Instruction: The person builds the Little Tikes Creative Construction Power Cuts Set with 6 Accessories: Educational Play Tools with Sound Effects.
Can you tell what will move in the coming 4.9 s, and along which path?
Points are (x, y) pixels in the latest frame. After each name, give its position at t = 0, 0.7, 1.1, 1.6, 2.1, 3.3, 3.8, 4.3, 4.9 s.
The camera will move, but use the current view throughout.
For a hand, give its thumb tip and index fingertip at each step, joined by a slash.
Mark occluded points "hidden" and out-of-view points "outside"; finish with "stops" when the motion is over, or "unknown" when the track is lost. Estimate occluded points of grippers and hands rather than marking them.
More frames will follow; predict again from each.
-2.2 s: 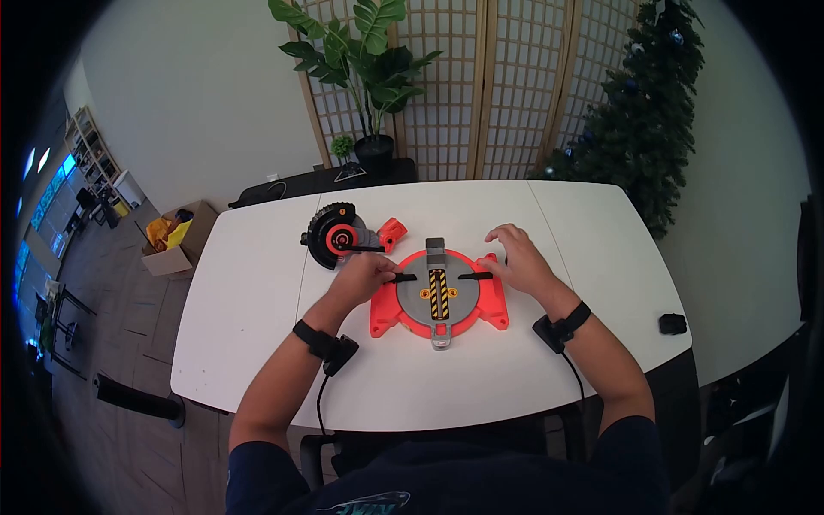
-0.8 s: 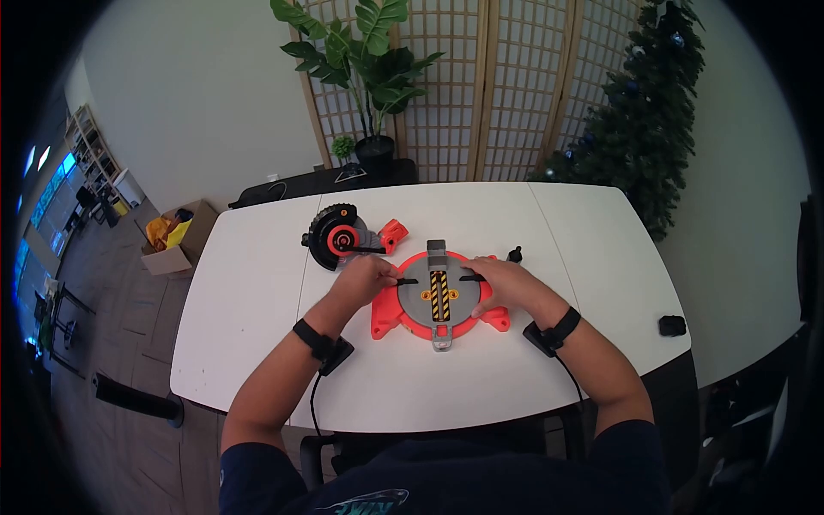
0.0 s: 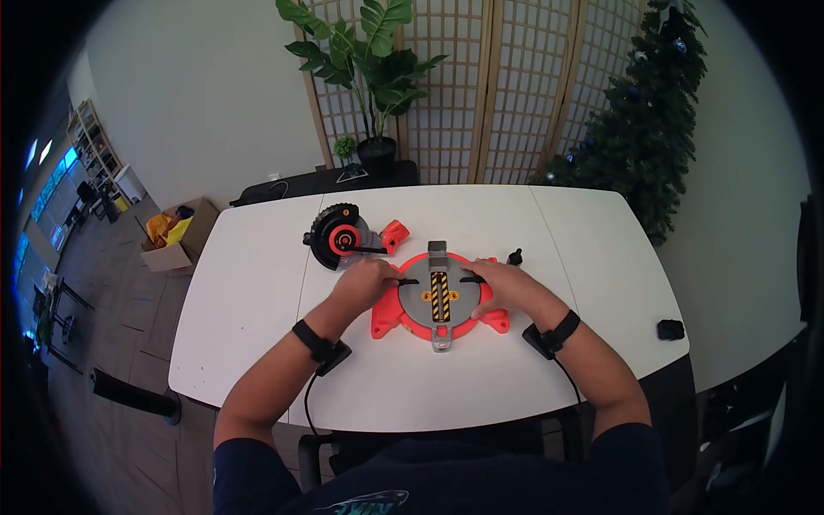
black and orange toy saw head: (348, 237) (349, 237) (350, 237) (365, 225) (393, 239) (418, 219) (419, 243) (428, 272) (437, 298)
left hand: (393, 281)/(399, 273) (329, 219)/(316, 210) (324, 217)/(320, 220) (328, 204)/(332, 198) (357, 217)/(359, 201) (387, 244)/(369, 204) (368, 216)/(385, 209) (388, 237)/(404, 220) (428, 281)/(437, 262)
right hand: (478, 315)/(467, 266) (477, 315)/(467, 267) (477, 316)/(466, 266) (473, 314)/(467, 259) (455, 275)/(461, 232) (467, 262)/(464, 255) (458, 274)/(442, 282) (483, 241)/(480, 203) (455, 279)/(476, 267)

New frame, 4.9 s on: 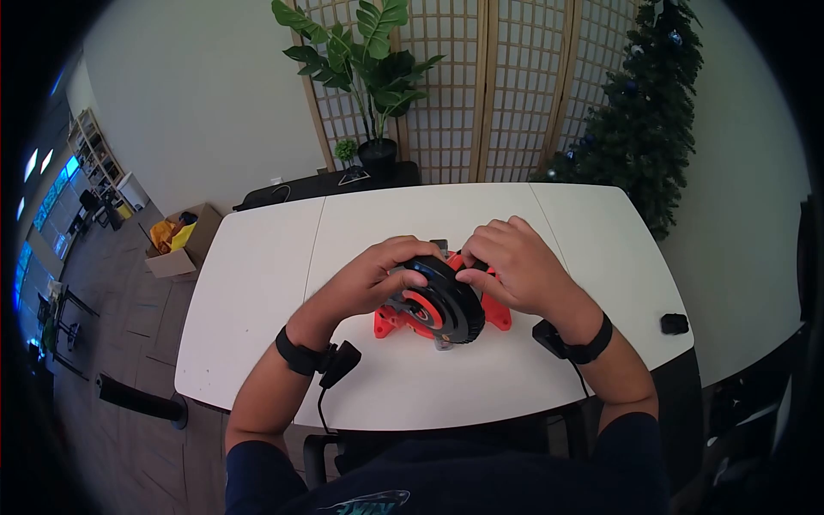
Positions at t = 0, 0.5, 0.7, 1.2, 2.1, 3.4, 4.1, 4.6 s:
black and orange toy saw head: (439, 294) (465, 273) (471, 247) (466, 242) (445, 242) (444, 222) stops
left hand: (430, 277)/(438, 259) (402, 249)/(405, 229) (418, 288)/(409, 265) (419, 271)/(400, 253) (404, 256)/(394, 246) (435, 255)/(426, 227) (428, 258)/(421, 221) (431, 257)/(436, 220)
right hand: (455, 274)/(476, 262) (486, 224)/(510, 240) (511, 197)/(522, 226) (521, 196)/(524, 227) (481, 253)/(500, 238) (452, 197)/(468, 189) (455, 193)/(464, 190) (455, 198)/(477, 197)

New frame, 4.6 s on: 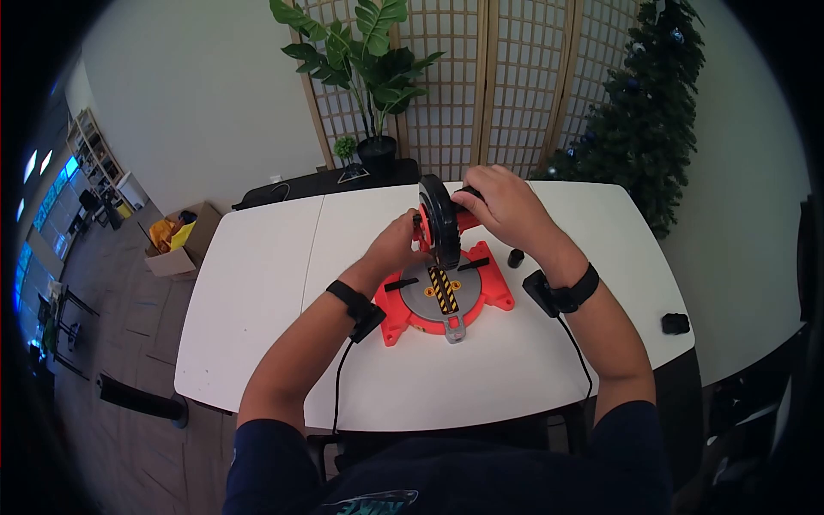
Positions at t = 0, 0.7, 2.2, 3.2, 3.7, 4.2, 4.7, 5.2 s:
black and orange toy saw head: (443, 220) (445, 238) (446, 244) (451, 274) (448, 243) stops
left hand: (431, 253)/(437, 216) (427, 252)/(422, 229) (420, 253)/(421, 229) (421, 257)/(428, 227) (423, 255)/(423, 225) (426, 270)/(407, 230) (405, 333)/(386, 267) (403, 328)/(384, 267)
right hand: (456, 193)/(478, 192) (449, 220)/(481, 227) (447, 241)/(481, 244) (462, 317)/(489, 288) (467, 250)/(487, 226) (470, 250)/(490, 221) (515, 222)/(515, 215) (509, 262)/(512, 241)

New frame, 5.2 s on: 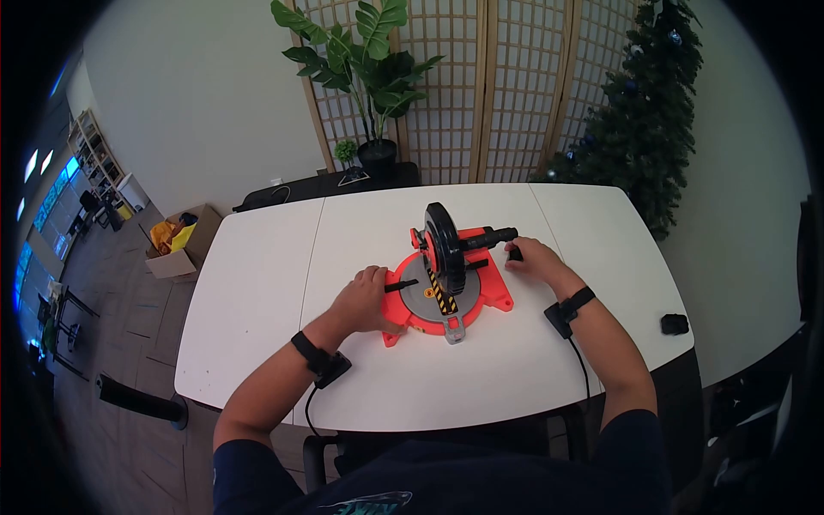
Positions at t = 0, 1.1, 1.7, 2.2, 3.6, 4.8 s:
black and orange toy saw head: (448, 245) (445, 234) (444, 234) (441, 217) stops
black screw knob: (515, 255) (490, 281) (477, 300) (466, 338) (458, 331) (459, 331)
left hand: (401, 328)/(383, 268) (401, 316)/(386, 257) (402, 314)/(388, 255) (401, 308)/(386, 257) stops
right hand: (507, 263)/(511, 242) (484, 274)/(483, 270) (468, 303)/(468, 297) (463, 334)/(462, 337) (454, 323)/(452, 328) (458, 316)/(455, 320)

